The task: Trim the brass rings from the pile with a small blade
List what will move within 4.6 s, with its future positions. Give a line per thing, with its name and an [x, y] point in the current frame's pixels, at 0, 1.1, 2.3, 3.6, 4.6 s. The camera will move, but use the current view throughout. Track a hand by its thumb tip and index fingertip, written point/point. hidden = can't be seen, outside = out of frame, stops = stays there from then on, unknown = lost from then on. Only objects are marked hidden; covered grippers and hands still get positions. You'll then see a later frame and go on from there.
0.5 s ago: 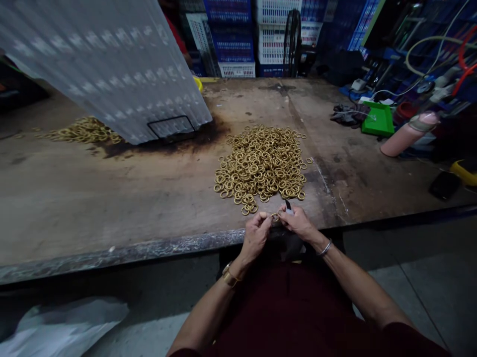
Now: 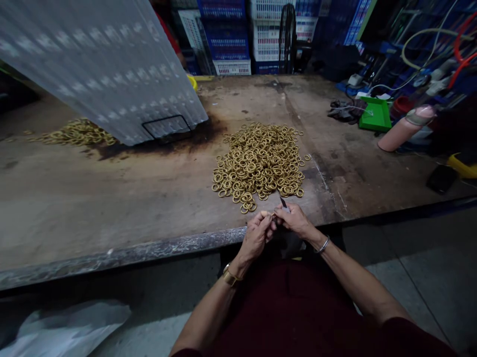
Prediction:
small blade: [285, 205] [270, 190] [294, 189] [289, 194] [286, 200]
brass ring: hidden hidden [281, 202] [274, 205] [273, 207]
left hand: [272, 215]/[271, 223] [258, 218]/[258, 221] [280, 208]/[282, 200] [272, 203]/[269, 208] [267, 202]/[270, 211]
right hand: [274, 210]/[276, 215] [274, 193]/[273, 188] [284, 196]/[285, 195] [277, 198]/[278, 201] [272, 203]/[277, 209]

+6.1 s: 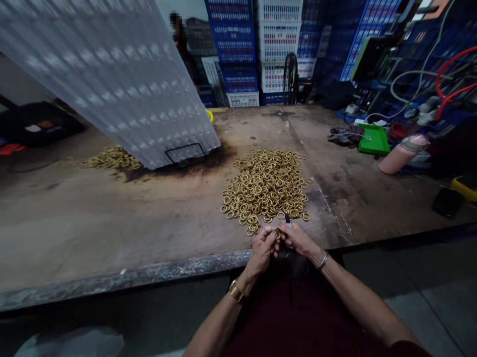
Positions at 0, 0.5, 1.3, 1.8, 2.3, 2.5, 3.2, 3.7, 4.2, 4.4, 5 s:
small blade: [288, 221] [288, 221] [281, 237] [280, 217] [282, 223] [284, 228] [287, 229] [281, 237] [281, 235] [294, 224] [297, 220]
handful of brass rings: hidden hidden hidden [266, 250] [264, 248] [266, 248] [274, 249] [272, 248] [271, 248] [285, 260] hidden
left hand: [278, 230]/[279, 233] [275, 232]/[273, 238] [273, 235]/[270, 242] [269, 235]/[268, 241] [267, 232]/[268, 234] [271, 232]/[270, 233] [278, 234]/[279, 240] [275, 233]/[275, 238] [274, 235]/[274, 240] [285, 258]/[285, 264] [292, 267]/[292, 270]
right hand: [277, 225]/[281, 229] [277, 228]/[279, 230] [282, 240]/[277, 241] [283, 221]/[281, 216] [282, 225]/[281, 222] [281, 231]/[280, 228] [279, 230]/[281, 233] [283, 240]/[279, 240] [285, 237]/[281, 236] [296, 227]/[292, 223] [297, 223]/[297, 220]

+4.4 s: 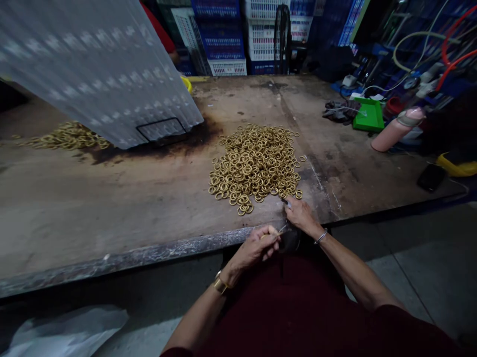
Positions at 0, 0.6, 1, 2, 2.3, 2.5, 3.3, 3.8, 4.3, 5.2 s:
small blade: [286, 203] [289, 199] [291, 208] [288, 219] [282, 222] [291, 207] [296, 197] [281, 199] [281, 199] [278, 204]
brass ring: hidden [286, 204] [281, 220] [279, 218] [277, 220] [280, 222] hidden hidden hidden hidden
brass ring: hidden hidden hidden hidden hidden hidden [293, 201] [272, 210] [268, 209] [268, 209]
left hand: [277, 235]/[276, 241] [284, 243]/[284, 246] [281, 235]/[283, 226] [278, 220]/[277, 223] [278, 218]/[277, 224] [280, 222]/[279, 228] [274, 211]/[274, 214] [268, 208]/[268, 202] [266, 209]/[264, 213] [265, 208]/[264, 213]
right hand: [288, 206]/[284, 202] [290, 203]/[289, 199] [283, 216]/[284, 213] [284, 220]/[283, 224] [286, 225]/[281, 226] [297, 212]/[291, 208] [295, 200]/[294, 197] [272, 208]/[275, 209] [275, 203]/[274, 203] [273, 207]/[272, 211]

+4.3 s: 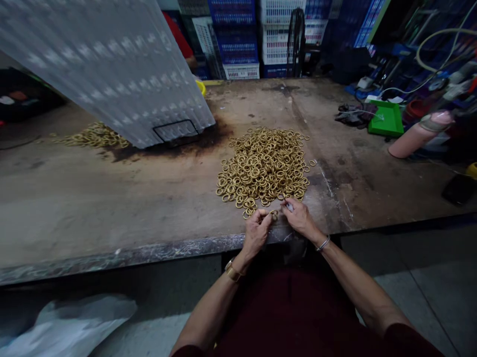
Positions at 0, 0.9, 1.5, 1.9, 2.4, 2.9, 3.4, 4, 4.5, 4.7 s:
small blade: [288, 205] [285, 210] [279, 213] [284, 208] [282, 212] [282, 211] [286, 215] [291, 208] [290, 205] [289, 209]
brass ring: [274, 214] [274, 215] [271, 218] [271, 218] [271, 221] [269, 221] [273, 221] [273, 224] hidden hidden
left hand: [273, 215]/[270, 218] [271, 214]/[270, 219] [271, 217]/[269, 222] [269, 216]/[267, 221] [273, 218]/[269, 221] [272, 221]/[269, 222] [275, 222]/[274, 223] [275, 225]/[275, 223] [269, 217]/[268, 224] [269, 214]/[267, 220]
right hand: [282, 209]/[281, 208] [279, 212]/[278, 216] [281, 217]/[278, 217] [273, 214]/[274, 220] [273, 215]/[272, 215] [273, 216]/[270, 215] [278, 215]/[276, 219] [293, 212]/[289, 208] [289, 208]/[291, 205] [287, 211]/[287, 208]

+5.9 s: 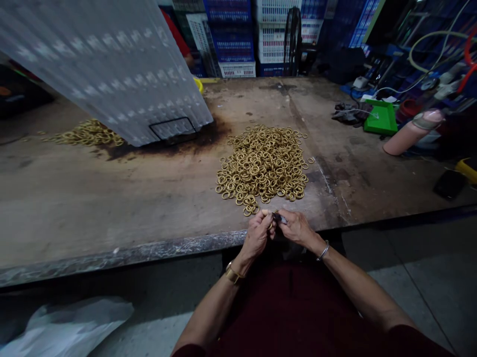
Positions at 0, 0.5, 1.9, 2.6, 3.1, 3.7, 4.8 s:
small blade: [279, 218] [288, 199] [283, 201] [279, 207] [280, 195] [273, 187] [281, 201]
handful of brass rings: [269, 230] [265, 231] [269, 220] [267, 221] [264, 221] [256, 222] [266, 224]
left hand: [274, 214]/[273, 219] [270, 215]/[270, 220] [273, 205]/[273, 208] [271, 205]/[271, 211] [267, 207]/[267, 214] [259, 205]/[259, 214] [270, 209]/[269, 212]
right hand: [281, 221]/[277, 221] [290, 203]/[285, 199] [273, 204]/[275, 210] [278, 210]/[276, 214] [284, 200]/[278, 195] [277, 191]/[274, 188] [269, 205]/[274, 209]

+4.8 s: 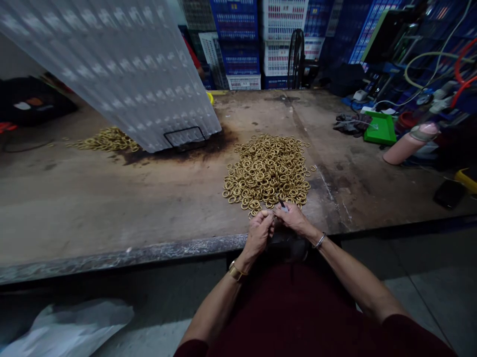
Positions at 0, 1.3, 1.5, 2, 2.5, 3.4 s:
small blade: [284, 206] [287, 200] [286, 186] [288, 191] [280, 209] [287, 206]
right hand: [273, 210]/[278, 214] [290, 204]/[286, 202] [289, 191]/[286, 185] [288, 193]/[286, 193] [279, 212]/[277, 213] [278, 208]/[277, 212]

